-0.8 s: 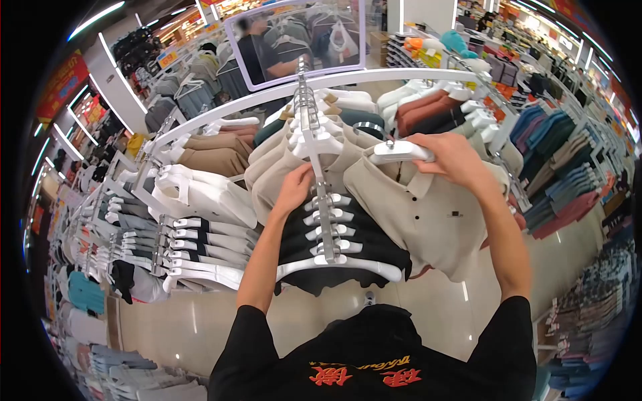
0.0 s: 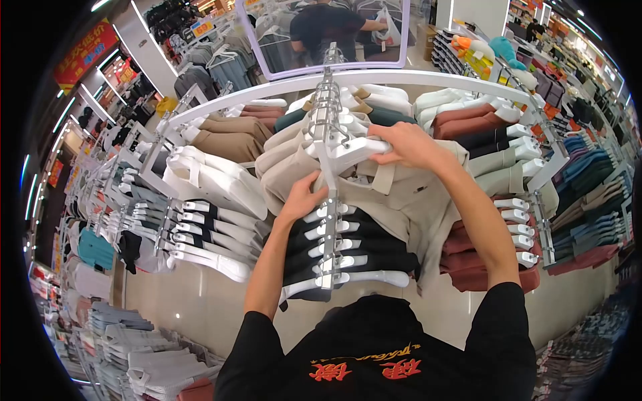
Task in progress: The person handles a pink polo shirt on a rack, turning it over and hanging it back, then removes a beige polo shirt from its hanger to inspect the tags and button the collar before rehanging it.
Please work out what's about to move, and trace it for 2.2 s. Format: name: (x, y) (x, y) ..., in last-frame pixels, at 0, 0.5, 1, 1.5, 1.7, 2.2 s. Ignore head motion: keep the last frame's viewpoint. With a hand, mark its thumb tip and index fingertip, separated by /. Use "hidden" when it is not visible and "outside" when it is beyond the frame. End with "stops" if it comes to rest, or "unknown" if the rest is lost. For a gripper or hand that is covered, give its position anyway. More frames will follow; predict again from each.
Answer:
beige polo shirt on white hanger: (391, 190) (387, 188) (376, 187) (347, 188) (343, 182) (343, 191)
left hand: (327, 188)/(327, 174) (328, 190)/(322, 180) (326, 204)/(329, 205) (291, 208)/(284, 195) (279, 200)/(252, 170) (277, 201)/(274, 168)
right hand: (374, 159)/(374, 138) (376, 213)/(373, 200) (361, 193)/(366, 186) (359, 205)/(358, 203) (409, 188)/(415, 167) (402, 210)/(409, 174)

